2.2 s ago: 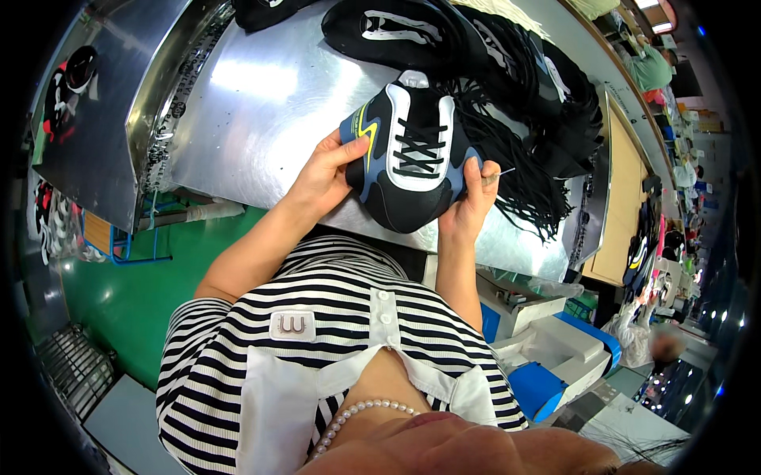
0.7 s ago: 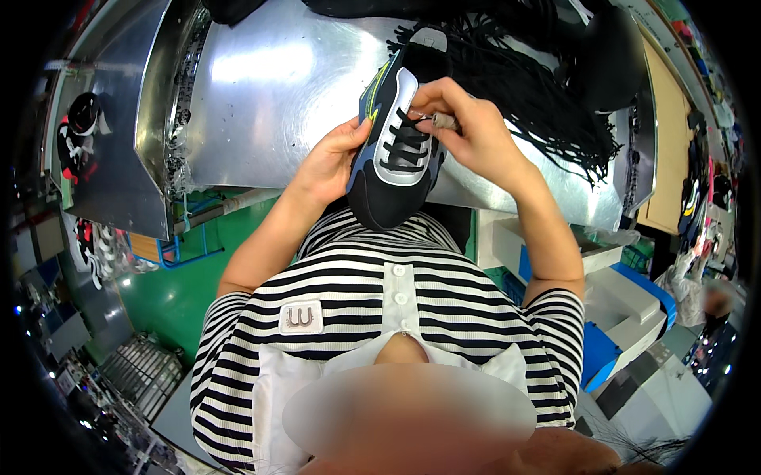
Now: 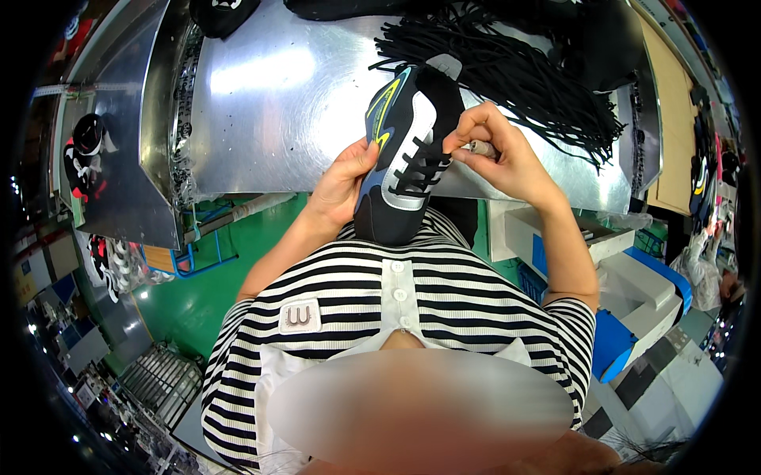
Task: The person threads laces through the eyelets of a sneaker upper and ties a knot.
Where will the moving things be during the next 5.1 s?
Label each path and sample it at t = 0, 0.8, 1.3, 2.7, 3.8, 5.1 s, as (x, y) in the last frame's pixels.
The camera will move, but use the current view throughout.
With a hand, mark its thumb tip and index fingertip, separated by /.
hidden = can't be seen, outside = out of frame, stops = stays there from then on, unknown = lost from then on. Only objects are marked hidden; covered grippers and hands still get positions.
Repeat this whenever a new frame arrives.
black sneaker upper with white eyelet panel: (407, 154) (399, 162) (378, 155) (297, 131) (348, 91) (321, 128)
small lacing awl: (478, 147) (478, 153) (474, 118) (409, 75) (446, 86) (440, 74)
left hand: (369, 143)/(398, 133) (381, 154)/(406, 154) (393, 128)/(420, 117) (316, 106)/(338, 84) (333, 88)/(362, 68) (362, 102)/(380, 72)
right hand: (455, 151)/(459, 132) (453, 161)/(467, 146) (451, 126)/(458, 113) (381, 89)/(380, 68) (433, 101)/(430, 91) (415, 86)/(420, 77)

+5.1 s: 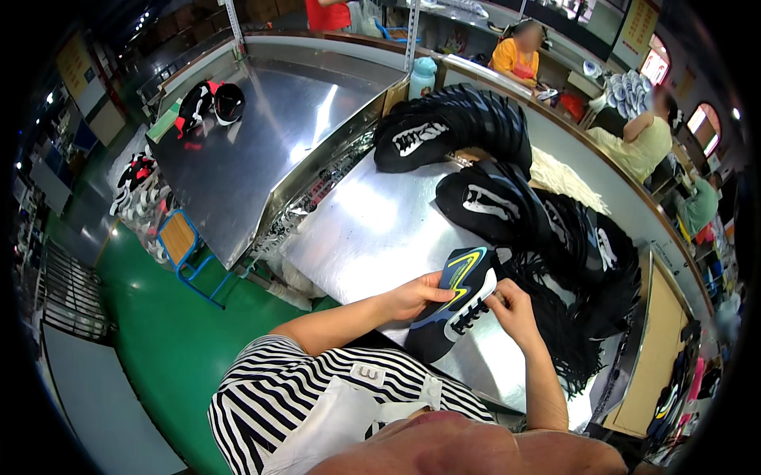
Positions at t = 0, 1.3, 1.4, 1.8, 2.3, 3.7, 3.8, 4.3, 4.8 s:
black sneaker upper with white eyelet panel: (455, 300) (450, 228) (435, 184) (394, 136) (413, 143) stops
black sneaker upper with white eyelet panel: (487, 205) (487, 205) (487, 205) (487, 205) (482, 205) (415, 269) stops
black shoelace: hidden hidden hidden hidden hidden (505, 288) (505, 280) (500, 274) (510, 269)
small lacing awl: (502, 299) (511, 306) (515, 315) (497, 326) (535, 302) (524, 306) (520, 293) (516, 287) (521, 283)
left hand: (453, 293)/(471, 280) (420, 248)/(428, 237) (409, 210)/(425, 195) (410, 148)/(418, 140) (443, 186)/(440, 177) (499, 271)/(498, 270) (502, 272)/(499, 270) (491, 265)/(490, 262) (503, 268)/(507, 251)
right hand: (484, 299)/(489, 295) (497, 300)/(498, 290) (501, 309)/(499, 306) (488, 322)/(492, 317) (524, 295)/(527, 290) (518, 301)/(517, 297) (512, 289)/(511, 285) (503, 285)/(504, 290) (509, 276)/(512, 265)

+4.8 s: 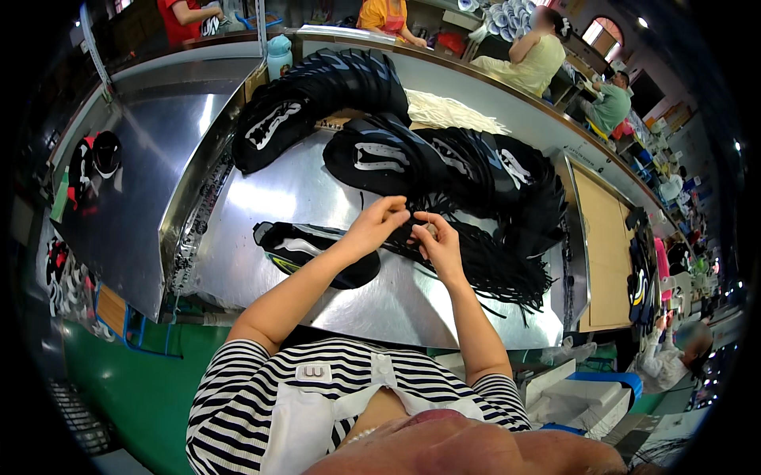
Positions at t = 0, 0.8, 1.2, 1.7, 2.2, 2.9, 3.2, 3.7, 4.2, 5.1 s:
black sneaker upper with white eyelet panel: (314, 253) (314, 253) (320, 253) (317, 257) (315, 240) (329, 238) (331, 242) stops
black shoelace: (413, 218) (449, 239) (367, 303) (346, 301) (343, 300) (340, 288) (343, 286) (342, 284) (346, 282) (329, 286)
small lacing awl: (429, 229) (506, 224) (405, 248) (351, 259) (371, 264) (370, 251) (374, 256) (378, 262) (380, 260) (402, 240)
left hand: (403, 220)/(403, 202) (376, 224)/(379, 202) (307, 258)/(303, 249) (321, 234)/(306, 250) (323, 231)/(332, 246) (341, 236)/(353, 235) (346, 240)/(354, 239) (345, 246)/(348, 239) (348, 250)/(351, 243) (333, 237)/(330, 248)
right hand: (413, 226)/(413, 214) (493, 222)/(490, 210) (400, 250)/(401, 246) (335, 257)/(337, 257) (350, 265)/(351, 262) (355, 246)/(353, 246) (357, 254)/(357, 257) (367, 261)/(369, 253) (368, 259)/(367, 252) (373, 249)/(384, 228)

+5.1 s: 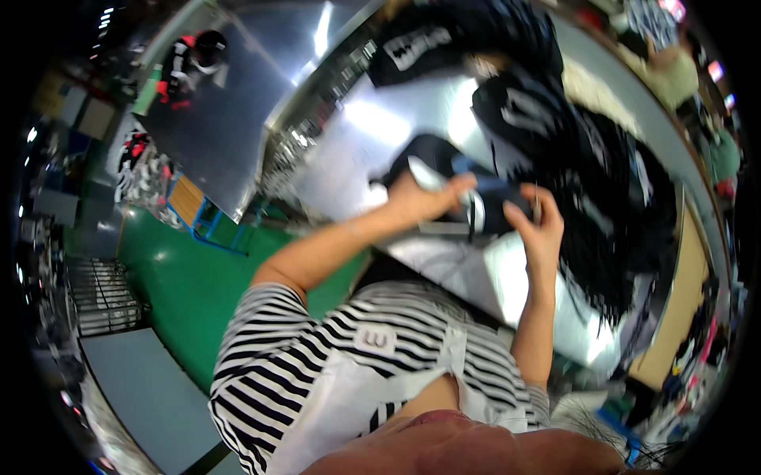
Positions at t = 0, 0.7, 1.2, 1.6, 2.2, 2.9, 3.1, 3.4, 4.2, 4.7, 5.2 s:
black sneaker upper with white eyelet panel: (458, 190) (468, 165) (445, 131) (457, 209) (453, 208) (459, 209) (460, 222) (453, 213) (460, 214) (462, 219) (465, 211)
black shoelace: (446, 232) (461, 218) (479, 224) (478, 244) (469, 241) (474, 237) (474, 245) (475, 255) (463, 271) (459, 270) (462, 254)
small lacing awl: (536, 209) (494, 212) (497, 332) (512, 236) (507, 216) (483, 237) (495, 245) (511, 258) (535, 235) (531, 240) (527, 243)
left hand: (468, 182)/(457, 192) (467, 196)/(470, 183) (452, 125)/(461, 108) (450, 219)/(457, 208) (472, 222)/(466, 214) (473, 226)/(475, 214) (482, 245)/(486, 237) (470, 232)/(474, 229) (473, 236)/(464, 240) (466, 214)/(466, 211) (457, 201)/(454, 197)
right hand: (505, 209)/(520, 190) (472, 201)/(474, 202) (486, 333)/(491, 328) (501, 232)/(500, 227) (497, 212)/(504, 206) (481, 238)/(489, 233) (483, 238)/(491, 230) (502, 256)/(507, 246) (507, 230)/(528, 218) (511, 232)/(523, 228) (508, 235)/(516, 230)

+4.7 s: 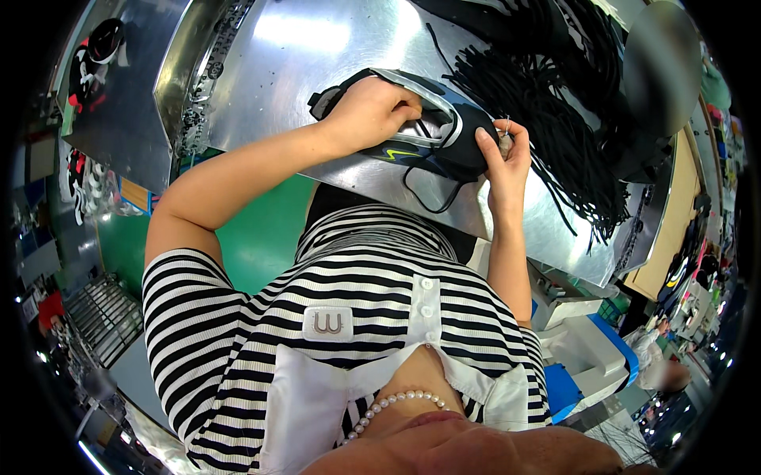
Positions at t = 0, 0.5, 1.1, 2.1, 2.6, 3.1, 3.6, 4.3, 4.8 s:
black sneaker upper with white eyelet panel: (410, 123) (410, 114) (420, 110) (408, 125) (415, 118) (427, 114) (414, 115) (423, 112) (424, 117)
black shoelace: (416, 188) (415, 169) (297, 57) (437, 138) (437, 149) (445, 147) (448, 159) (455, 134) (449, 126)
small lacing awl: (504, 141) (499, 146) (514, 141) (470, 125) (464, 142) (456, 126) (463, 103) (478, 92) (449, 154)
left hand: (413, 116)/(414, 112) (396, 103)/(392, 99) (195, 33)/(192, 34) (437, 101)/(416, 133) (432, 118)/(426, 113) (440, 131)/(432, 142) (434, 126)/(428, 114) (412, 142)/(413, 133) (416, 132)/(417, 108)
right hand: (477, 133)/(492, 126) (472, 137)/(484, 129) (497, 130)/(503, 134) (443, 117)/(456, 102) (449, 137)/(458, 129) (453, 126)/(459, 126) (463, 105)/(463, 93) (472, 96)/(480, 85) (442, 156)/(448, 146)

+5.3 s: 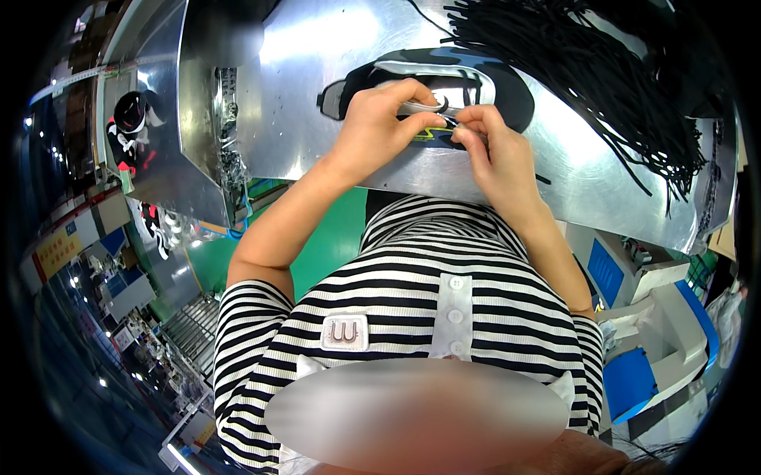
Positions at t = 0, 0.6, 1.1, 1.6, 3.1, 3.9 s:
black sneaker upper with white eyelet panel: (428, 97) (439, 102) (435, 118) (446, 128) (431, 114) (452, 115)
black shoelace: (449, 113) (459, 102) (441, 131) (485, 114) (461, 125) (476, 124)
small lacing awl: (467, 125) (459, 126) (448, 118) (579, 58) (484, 118) (501, 106)
left hand: (438, 121)/(427, 104) (443, 139)/(441, 122) (426, 148)/(429, 145) (435, 155)/(433, 149) (439, 111)/(437, 90) (445, 104)/(449, 80)
right hand: (459, 131)/(463, 119) (450, 130)/(465, 115) (446, 129)/(445, 121) (530, 51)/(534, 36) (468, 122)/(475, 108) (501, 106)/(504, 96)

